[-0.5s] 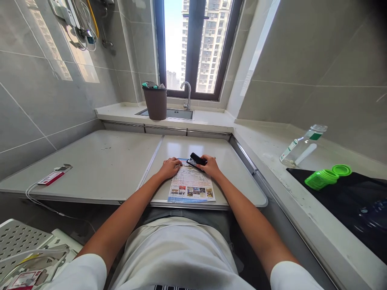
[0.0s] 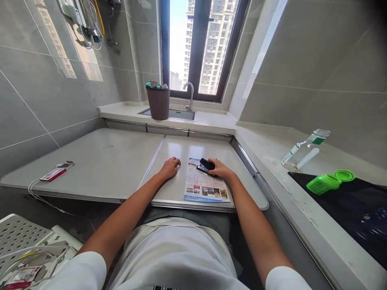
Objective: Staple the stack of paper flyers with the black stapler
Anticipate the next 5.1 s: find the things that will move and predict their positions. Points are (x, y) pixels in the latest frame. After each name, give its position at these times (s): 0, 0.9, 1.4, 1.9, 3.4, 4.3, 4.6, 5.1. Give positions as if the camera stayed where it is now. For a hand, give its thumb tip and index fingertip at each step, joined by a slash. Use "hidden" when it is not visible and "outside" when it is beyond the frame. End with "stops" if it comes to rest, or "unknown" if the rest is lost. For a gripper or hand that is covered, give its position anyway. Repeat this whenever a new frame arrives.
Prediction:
black stapler: (206, 166) (216, 168) (216, 168) (216, 168) (215, 168) (194, 164) (178, 160) (172, 159)
stack of paper flyers: (206, 181) (214, 181) (214, 181) (214, 181) (213, 181) (188, 176) (172, 172) (167, 171)
left hand: (175, 165)/(180, 166) (176, 165)/(180, 164) (172, 164)/(174, 160) (172, 164)/(173, 159) (172, 164)/(173, 160) (158, 159)/(162, 157) (146, 162)/(150, 158) (147, 162)/(151, 160)
right hand: (208, 172)/(208, 166) (228, 160)/(226, 164) (226, 162)/(224, 165) (225, 161)/(224, 165) (217, 162)/(214, 161) (197, 162)/(191, 157) (180, 157)/(175, 154) (188, 157)/(189, 158)

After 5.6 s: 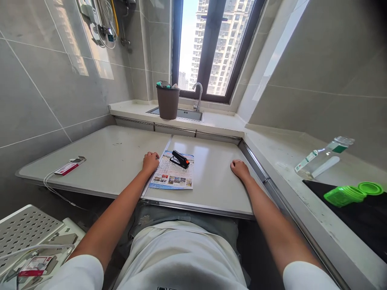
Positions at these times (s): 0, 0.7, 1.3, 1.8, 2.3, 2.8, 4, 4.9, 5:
black stapler: (180, 160) (180, 160) (179, 159) (203, 165) (199, 168) stops
stack of paper flyers: (174, 171) (174, 171) (174, 172) (199, 180) stops
left hand: (155, 161)/(158, 158) (155, 161)/(158, 158) (154, 161)/(158, 158) (161, 161)/(166, 160) (188, 173)/(189, 168) (187, 174)/(189, 169) stops
right hand: (232, 163)/(232, 166) (226, 162)/(225, 165) (179, 161)/(180, 158) (202, 169)/(202, 164) (200, 171)/(198, 164) (203, 165)/(202, 160) (204, 164)/(203, 164) (210, 163)/(212, 171) (210, 163)/(214, 171)

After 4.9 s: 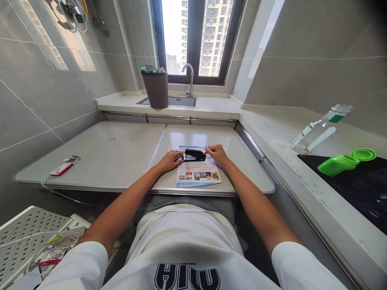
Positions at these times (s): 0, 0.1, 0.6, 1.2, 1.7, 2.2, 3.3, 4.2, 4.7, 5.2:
left hand: (183, 161)/(184, 159) (183, 161)/(184, 159) (182, 160)/(184, 157) (182, 154)/(180, 154) (179, 150)/(178, 151) (178, 150)/(178, 151) (182, 160)/(182, 161) (202, 151)/(197, 147) (184, 138)/(181, 141) (170, 147)/(172, 143)
right hand: (205, 148)/(208, 156) (205, 149)/(210, 157) (200, 150)/(200, 152) (196, 155)/(197, 153) (197, 155)/(189, 153) (198, 154)/(190, 153) (196, 158)/(197, 156) (200, 151)/(197, 150) (205, 147)/(205, 147) (224, 149)/(221, 147)

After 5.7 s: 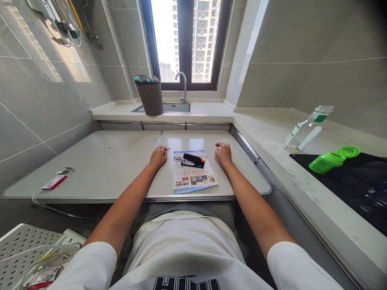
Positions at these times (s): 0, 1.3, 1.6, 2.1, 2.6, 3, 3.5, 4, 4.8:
black stapler: (193, 160) (191, 160) (191, 160) (191, 160) (191, 160) (191, 160) (194, 159) (192, 161) (211, 149)
left hand: (165, 154)/(168, 150) (180, 155)/(182, 156) (181, 160)/(180, 160) (181, 160)/(180, 160) (181, 161)/(180, 160) (180, 161)/(180, 160) (178, 161)/(180, 159) (182, 162)/(180, 161) (175, 160)/(176, 158)
right hand: (218, 150)/(214, 146) (190, 164)/(190, 159) (191, 163)/(190, 159) (191, 164)/(189, 158) (191, 163)/(189, 158) (191, 163)/(189, 158) (193, 161)/(192, 157) (192, 163)/(191, 157) (211, 149)/(213, 147)

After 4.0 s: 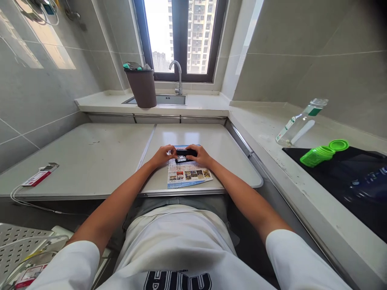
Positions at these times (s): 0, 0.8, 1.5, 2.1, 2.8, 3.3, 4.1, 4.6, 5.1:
black stapler: (186, 155) (206, 143) (198, 148) (196, 144) (196, 146) (195, 148) (203, 144) (185, 154) (207, 153)
stack of paper flyers: (188, 168) (181, 165) (180, 165) (182, 170) (182, 170) (182, 171) (182, 172) (182, 172) (208, 169)
left hand: (176, 156)/(174, 155) (169, 155)/(170, 152) (167, 152)/(171, 147) (170, 154)/(174, 149) (169, 154)/(174, 150) (169, 154)/(175, 150) (169, 154)/(172, 153) stops
right hand: (186, 157)/(185, 151) (206, 143)/(208, 141) (199, 149)/(194, 146) (199, 146)/(192, 141) (200, 147)/(191, 142) (200, 150)/(190, 146) (208, 147)/(205, 141) (185, 156)/(184, 150) (208, 158)/(207, 153)

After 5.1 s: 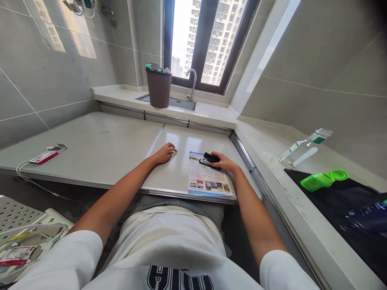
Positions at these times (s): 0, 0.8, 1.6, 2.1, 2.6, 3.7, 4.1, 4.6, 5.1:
black stapler: (210, 160) (219, 163) (217, 163) (205, 160) (173, 154) (172, 154) (172, 154) (174, 153) (197, 156)
stack of paper flyers: (209, 176) (216, 177) (212, 176) (198, 173) (165, 168) (165, 168) (165, 168) (166, 168) (190, 168)
left hand: (171, 153)/(177, 153) (160, 149)/(160, 146) (159, 148)/(160, 144) (161, 148)/(161, 145) (153, 138)/(157, 140) (155, 141)/(159, 140) (156, 142)/(159, 141) (159, 139)/(160, 139) (174, 146)/(175, 146)
right hand: (211, 165)/(210, 160) (228, 159)/(230, 161) (219, 157)/(218, 155) (207, 160)/(202, 150) (175, 150)/(170, 144) (228, 156)/(225, 156) (200, 148)/(198, 146) (178, 160)/(177, 153) (197, 162)/(198, 156)

